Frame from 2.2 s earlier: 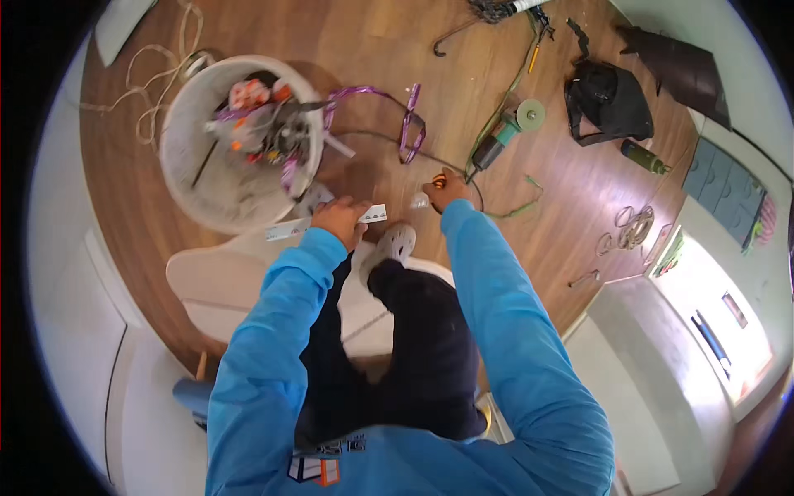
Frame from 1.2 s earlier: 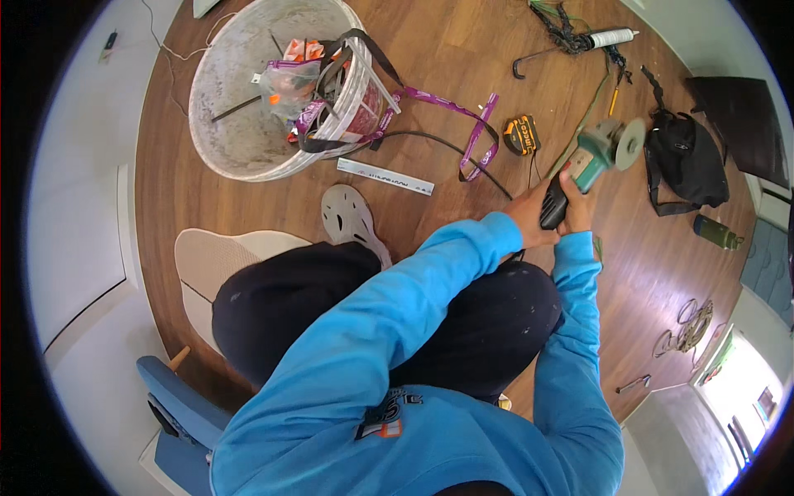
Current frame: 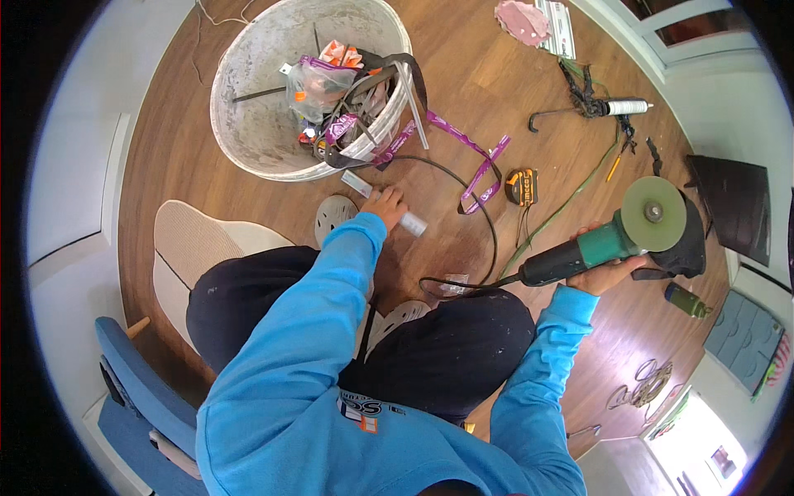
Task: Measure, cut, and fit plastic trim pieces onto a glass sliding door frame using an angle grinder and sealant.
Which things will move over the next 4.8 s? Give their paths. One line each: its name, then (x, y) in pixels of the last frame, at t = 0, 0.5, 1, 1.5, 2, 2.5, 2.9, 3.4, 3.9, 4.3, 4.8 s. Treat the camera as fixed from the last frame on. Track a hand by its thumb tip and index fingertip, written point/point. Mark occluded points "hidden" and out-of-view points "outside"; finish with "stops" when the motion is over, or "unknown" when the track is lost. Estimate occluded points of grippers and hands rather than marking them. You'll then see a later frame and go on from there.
white trim strip with printed film: (383, 203) (253, 202) (182, 208) (189, 202) (182, 184) (179, 189) stops
green angle grinder: (604, 244) (645, 140) (367, 162) (350, 160) (344, 117) (337, 118) (343, 117) stops
left hand: (395, 213)/(403, 204) (325, 184)/(325, 164) (246, 175)/(251, 166) (250, 165)/(255, 159) (233, 148)/(238, 142) stops
right hand: (647, 265)/(616, 216) (719, 163)/(659, 100) (342, 125)/(355, 106) (322, 127)/(333, 127) (293, 77)/(322, 82) (283, 90)/(312, 88) unknown

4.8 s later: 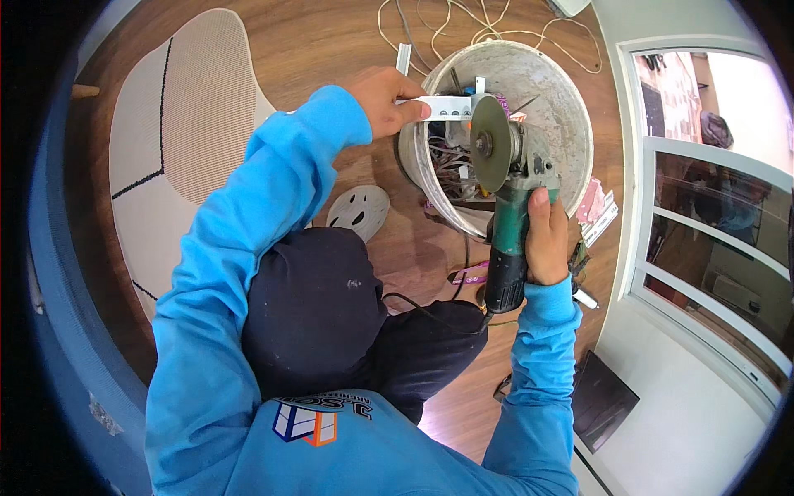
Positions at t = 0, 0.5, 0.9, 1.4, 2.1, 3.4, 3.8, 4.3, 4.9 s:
white trim strip with printed film: (392, 108) (393, 108) (393, 109) (394, 111) (393, 111) (378, 114) (377, 115) (379, 115) (380, 107)
green angle grinder: (511, 208) (512, 208) (511, 207) (512, 210) (512, 209) (514, 193) (515, 188) (512, 194) (519, 217)
right hand: (539, 190)/(520, 185) (538, 191)/(521, 182) (538, 188)/(521, 181) (538, 190)/(524, 181) (535, 187)/(525, 181) (538, 168)/(519, 171) (539, 163)/(520, 168) (536, 166)/(520, 168) (538, 191)/(525, 194)

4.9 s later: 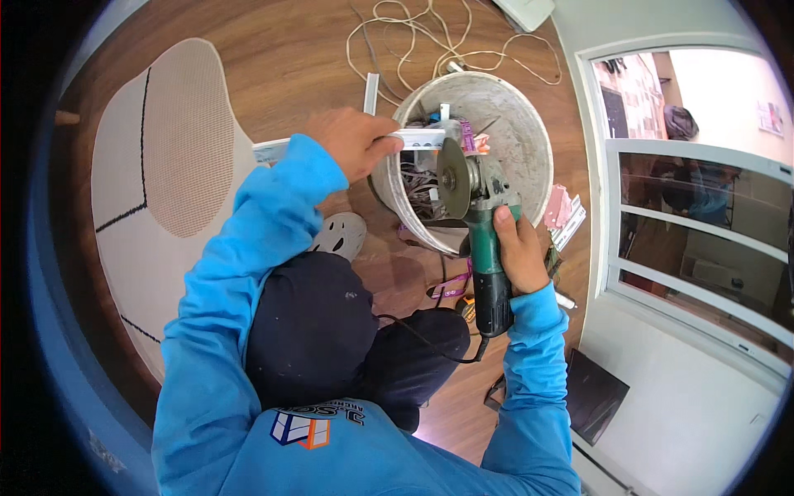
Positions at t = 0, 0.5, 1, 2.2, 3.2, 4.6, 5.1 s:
white trim strip with printed film: (354, 143) (331, 138) (347, 135) (352, 154) (411, 167) (393, 104) (398, 110)
green angle grinder: (485, 232) (505, 235) (519, 228) (504, 239) (522, 238) (486, 259) (488, 255)
left hand: (395, 143)/(390, 137) (394, 156)/(395, 141) (402, 146)/(402, 133) (404, 155)/(396, 142) (421, 186)/(417, 160) (356, 89)/(356, 76) (366, 93)/(359, 81)
right hand: (500, 208)/(489, 210) (490, 228)/(539, 200) (500, 220)/(550, 200) (475, 240)/(533, 214) (491, 230)/(548, 216) (517, 253)/(499, 227) (511, 251)/(501, 225)

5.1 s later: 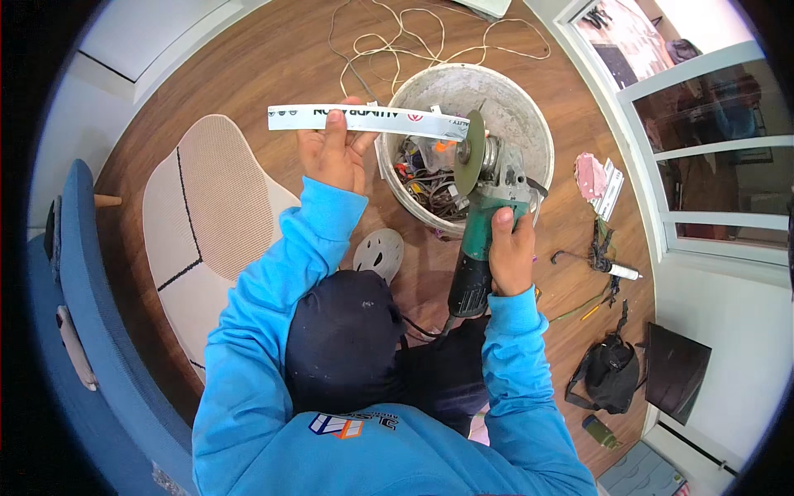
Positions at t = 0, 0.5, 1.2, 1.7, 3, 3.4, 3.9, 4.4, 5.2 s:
white trim strip with printed film: (370, 118) (368, 118) (372, 117) (375, 112) (470, 117) (489, 123) (604, 245) (598, 239) (483, 90)
green angle grinder: (484, 217) (482, 218) (483, 221) (552, 282) (526, 354) stops
orange and black tape measure: hidden hidden (534, 297) (534, 297) (534, 297) (534, 297) (601, 292) (593, 287) (493, 312)
left hand: (337, 113)/(332, 106) (336, 113)/(333, 105) (336, 110)/(336, 103) (333, 104)/(331, 92) (462, 74)/(481, 65) (509, 120)/(506, 85) (581, 250)/(607, 233) (570, 243)/(614, 229) (507, 83)/(493, 49)
right hand: (506, 208)/(503, 192) (502, 209)/(500, 195) (501, 209)/(500, 196) (577, 290)/(559, 255) (521, 348)/(515, 350) (508, 295)/(537, 302) (611, 294)/(598, 261) (616, 277)/(597, 240) (492, 316)/(495, 290)

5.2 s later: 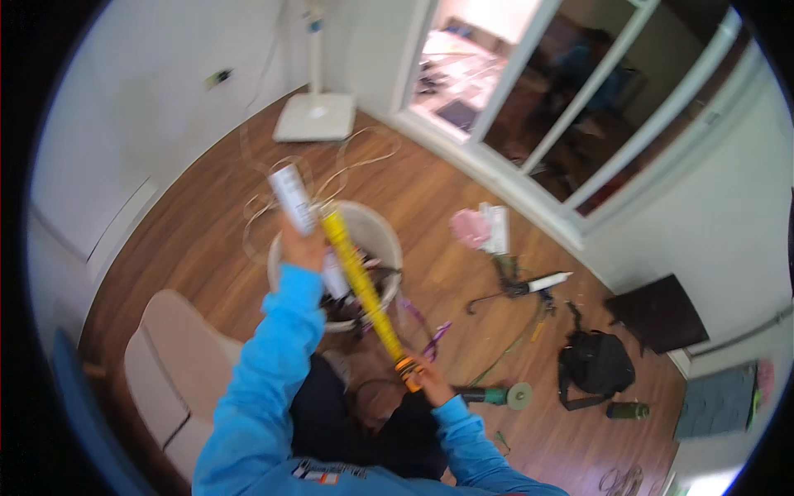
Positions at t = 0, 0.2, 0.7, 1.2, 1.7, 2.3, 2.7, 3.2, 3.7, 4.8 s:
white trim strip with printed film: (308, 229) (347, 248) (338, 245) (322, 256) (321, 252) (332, 247) (315, 242) (285, 260) (524, 125) (697, 36)
orange and black tape measure: (411, 372) (417, 357) (423, 352) (422, 351) (420, 354) (423, 353) (442, 329) (428, 337) hidden hidden
left hand: (320, 217)/(303, 200) (338, 220)/(348, 215) (295, 215)/(324, 206) (277, 220)/(303, 210) (274, 218)/(300, 206) (289, 209)/(313, 201) (289, 205)/(311, 198) (266, 223)/(283, 232) (471, 90)/(484, 115) (690, 24)/(688, 43)
right hand: (410, 376)/(405, 356) (417, 358)/(412, 335) (426, 353)/(415, 332) (425, 353)/(407, 338) (424, 351)/(405, 339) (426, 353)/(409, 338) (447, 319)/(447, 306) (408, 363)/(413, 363) (611, 180)/(594, 187) (698, 30)/(697, 30)

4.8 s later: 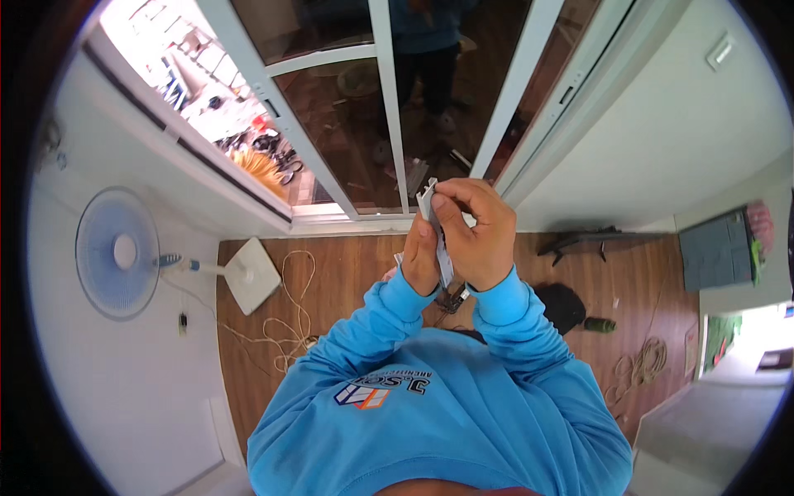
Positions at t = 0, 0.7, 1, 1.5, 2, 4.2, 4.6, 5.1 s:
white trim strip with printed film: (437, 236) (439, 166) (466, 174) (492, 201) (495, 179) (386, 460) (334, 437) (276, 383)
left hand: (416, 227)/(441, 190) (434, 168)/(461, 152) (457, 169)/(481, 160) (487, 175)/(510, 177) (479, 174)/(492, 186) (379, 461)/(391, 456) (322, 435)/(334, 431) (269, 378)/(282, 382)
right hand: (440, 202)/(442, 190) (451, 149)/(453, 145) (482, 158)/(491, 147) (546, 186)/(573, 192) (511, 198)/(530, 199) (318, 359)/(308, 360) (291, 310)/(287, 308) (391, 249)/(395, 247)

